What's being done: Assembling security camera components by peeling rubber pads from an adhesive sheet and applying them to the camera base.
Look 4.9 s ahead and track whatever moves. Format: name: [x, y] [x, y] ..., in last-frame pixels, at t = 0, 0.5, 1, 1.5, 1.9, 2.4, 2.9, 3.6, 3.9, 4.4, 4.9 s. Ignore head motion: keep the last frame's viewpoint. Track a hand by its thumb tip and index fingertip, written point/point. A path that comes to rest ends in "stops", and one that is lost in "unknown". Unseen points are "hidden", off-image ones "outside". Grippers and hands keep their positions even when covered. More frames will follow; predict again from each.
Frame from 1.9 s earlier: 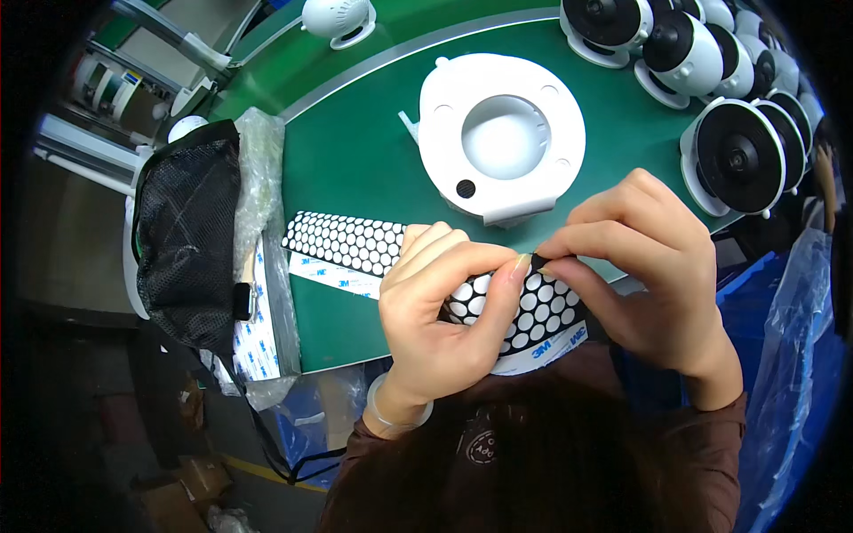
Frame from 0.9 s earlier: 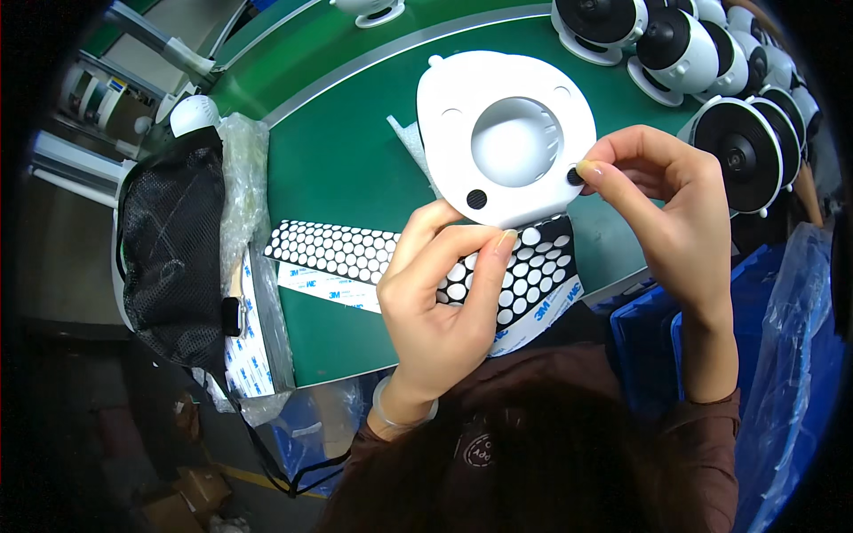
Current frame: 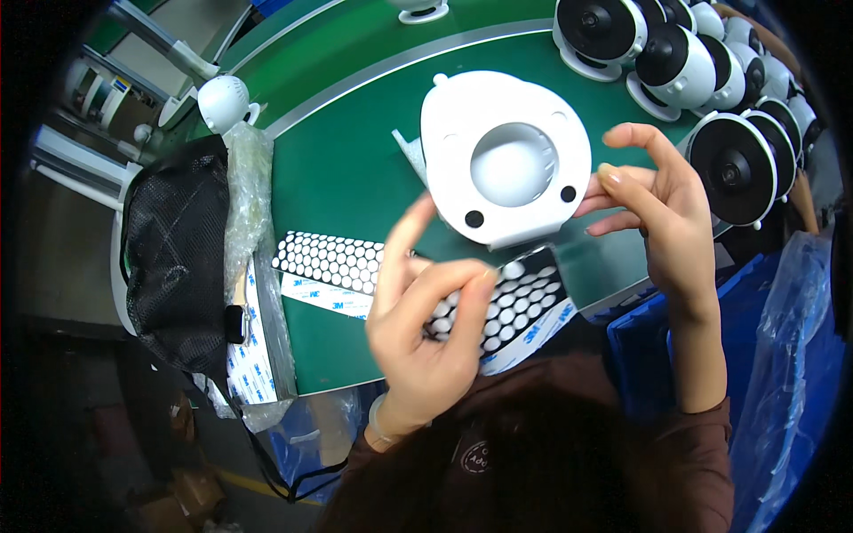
adhesive sheet of rubber pads: [446, 300] [479, 319] [482, 319] [476, 322] [474, 325] [460, 322] [450, 292] [457, 286] [460, 329] [523, 296] [467, 388]
black round rubber pad: hidden hidden hidden hidden [554, 293] [611, 238] [565, 123] [566, 120] [559, 124] stops
left hand: [480, 278]/[478, 268] [528, 290]/[531, 278] [530, 296]/[526, 295] [518, 297]/[514, 296] unknown
right hand: [598, 175]/[598, 136] [596, 302]/[596, 270] [588, 296]/[596, 282] [579, 303]/[581, 289] [572, 307]/[578, 294] [628, 238]/[633, 227] [583, 116]/[582, 121] [565, 132]/[565, 126] [598, 309]/[599, 265] [657, 300]/[663, 279] [465, 363]/[437, 338]

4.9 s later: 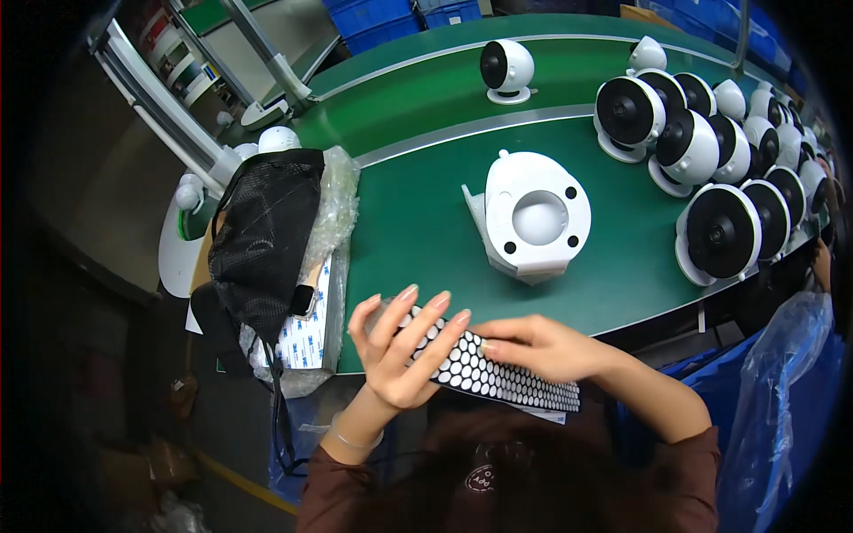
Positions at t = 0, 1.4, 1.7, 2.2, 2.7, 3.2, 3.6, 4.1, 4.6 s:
adhesive sheet of rubber pads: [482, 373] [523, 333] [521, 344] [525, 344] [524, 338] [523, 319] [521, 310] stops
black round rubber pad: hidden hidden hidden hidden [516, 294] [535, 221] [521, 200] stops
left hand: [437, 349]/[459, 316] [497, 306]/[489, 297] [498, 307]/[497, 300] [503, 308]/[504, 301] [499, 301]/[499, 293] [507, 270]/[505, 263] [514, 268]/[510, 261] stops
right hand: [485, 354]/[467, 338] [544, 328]/[536, 299] [535, 331]/[536, 319] [542, 311]/[548, 299] [532, 306]/[539, 293] [562, 217]/[566, 208] [541, 192]/[541, 185] [539, 196]/[538, 190] [536, 191]/[548, 176]

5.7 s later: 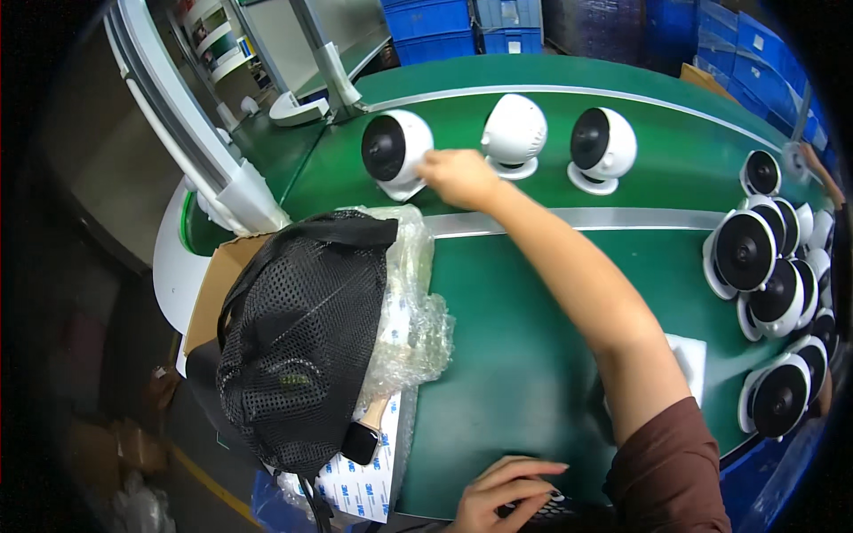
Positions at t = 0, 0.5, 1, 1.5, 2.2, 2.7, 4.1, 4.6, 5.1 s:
white round camera unit: [396, 151] [728, 288] stops
white round camera unit: [513, 133] [513, 133] [568, 129] [651, 372] [664, 400] [667, 417] [667, 417] [667, 417] [669, 406]
adhesive sheet of rubber pads: [553, 506] [551, 507] [564, 513] [608, 508] [621, 514] [610, 525] [611, 528] [611, 510] [618, 505]
black round rubber pad: hidden hidden hidden hidden hidden hidden [612, 488] [624, 469] [636, 448]
left hand: [543, 491]/[548, 489] [545, 494]/[551, 488] [538, 486]/[545, 483] [587, 463]/[588, 458] [609, 467]/[612, 462] [607, 496]/[607, 491] unknown
right hand: [431, 178]/[430, 173] [505, 164]/[494, 132] [558, 155]/[580, 83] [681, 336]/[666, 319] [684, 395]/[684, 323] [619, 509]/[630, 491] [627, 499]/[641, 493] [652, 513]/[661, 513] [664, 449]/[669, 445]

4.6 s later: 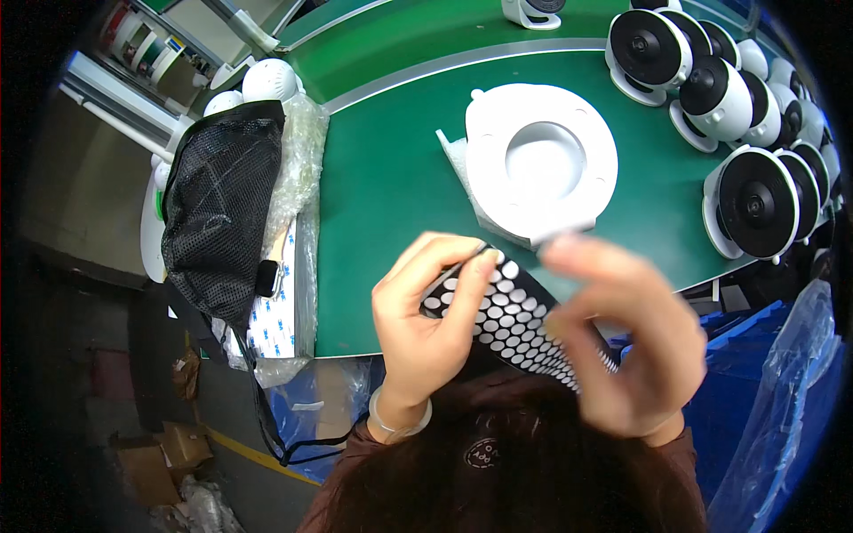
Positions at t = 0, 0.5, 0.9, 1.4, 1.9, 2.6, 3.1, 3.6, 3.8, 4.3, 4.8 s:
adhesive sheet of rubber pads: [520, 324] [525, 314] [526, 311] [516, 323] [501, 343] [519, 347] [530, 318] [527, 314] [524, 315] [523, 317] [506, 336]
black round rubber pad: [520, 262] [520, 225] [521, 221] [514, 223] [514, 223] [514, 223] [514, 223] [513, 225] stops
black round rubber pad: hidden hidden hidden hidden hidden [520, 309] [597, 194] stops
left hand: [485, 259]/[481, 254] [500, 245]/[499, 237] [504, 246]/[503, 234] [489, 269]/[489, 256] [484, 303]/[481, 292] [494, 304]/[483, 296] [490, 252]/[485, 238] [496, 254]/[489, 237] [496, 257]/[489, 240] [487, 256]/[480, 239] [476, 288]/[472, 275]
right hand: [567, 315]/[574, 308] [550, 213]/[552, 203] [547, 210]/[554, 206] [573, 194]/[569, 173] [535, 322]/[542, 296] [540, 315]/[551, 303] [611, 189]/[614, 191] [612, 186]/[618, 189] [616, 191]/[619, 190] [619, 187]/[626, 178] [537, 313]/[548, 296]

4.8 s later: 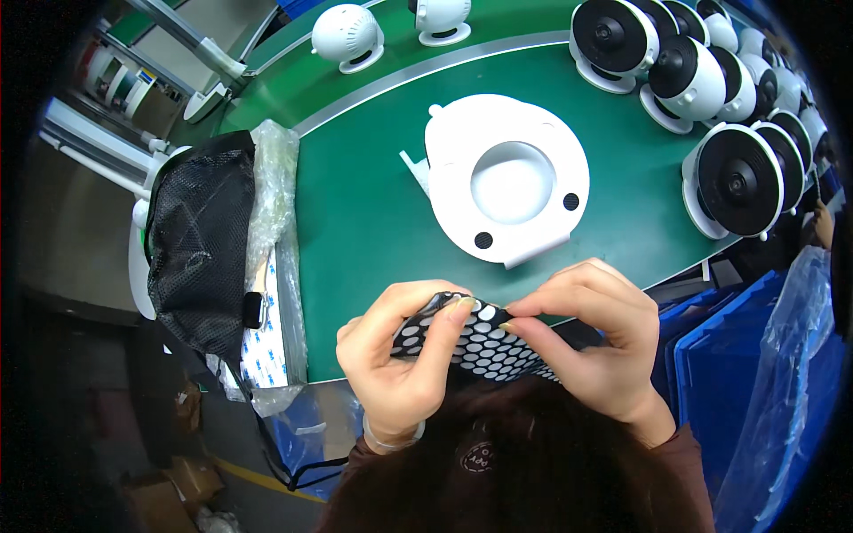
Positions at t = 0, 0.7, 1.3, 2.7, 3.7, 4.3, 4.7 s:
adhesive sheet of rubber pads: [490, 346] [497, 349] [491, 339] hidden [463, 333] [442, 338] [442, 335]
black round rubber pad: hidden hidden [516, 310] [556, 134] [551, 138] stops
left hand: [457, 302]/[451, 289] [472, 313]/[467, 295] [458, 289]/[455, 274] unknown
right hand: [519, 320]/[528, 303] [527, 321]/[540, 310] [541, 313]/[550, 306] [569, 125]/[578, 125] [504, 314]/[513, 299] stops

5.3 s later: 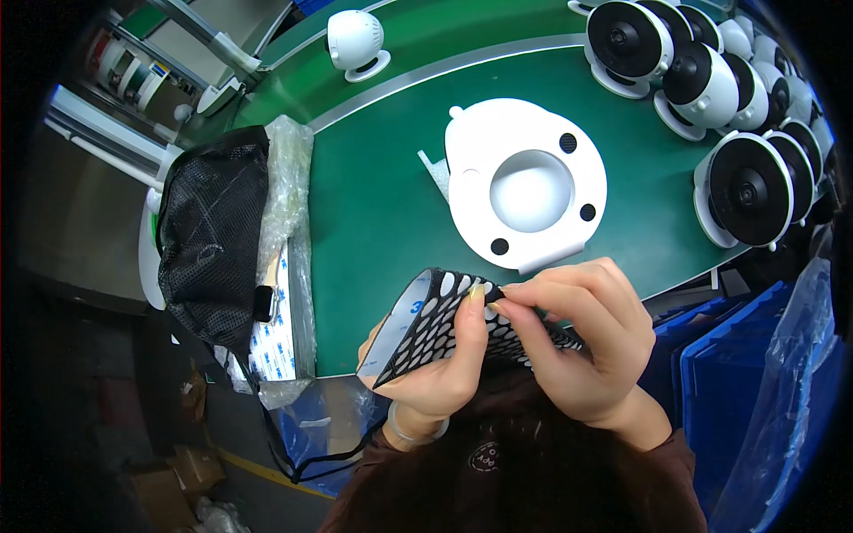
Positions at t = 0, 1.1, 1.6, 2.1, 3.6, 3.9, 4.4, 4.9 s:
white round camera unit: [525, 184] [515, 181] [521, 181] [381, 45] [404, 32] [417, 26] [441, 17] [441, 17]
white round camera unit: hidden hidden [249, 72] [249, 72] [249, 72] [249, 72] [249, 72] [298, 33]
adhesive sheet of rubber pads: [446, 330] [470, 282] [470, 283] [414, 330] [364, 351] [377, 351] [374, 352] [395, 337]
black round rubber pad: [568, 143] hidden [581, 153] hidden hidden hidden hidden hidden
black round rubber pad: [494, 294] [481, 182] [483, 186] hidden hidden hidden hidden hidden
left hand: [476, 295]/[439, 270] [459, 244]/[431, 215] [462, 250]/[426, 216] [380, 303]/[366, 268] [414, 353]/[419, 346] [415, 347]/[421, 338] [416, 349]/[417, 342] [397, 343]/[397, 326]
right hand: [517, 302]/[524, 290] [516, 170]/[519, 165] [501, 155]/[506, 115] [360, 36]/[365, 20] [409, 18]/[384, 5] [431, 14]/[399, 0] [293, 103]/[268, 62] [295, 41]/outside

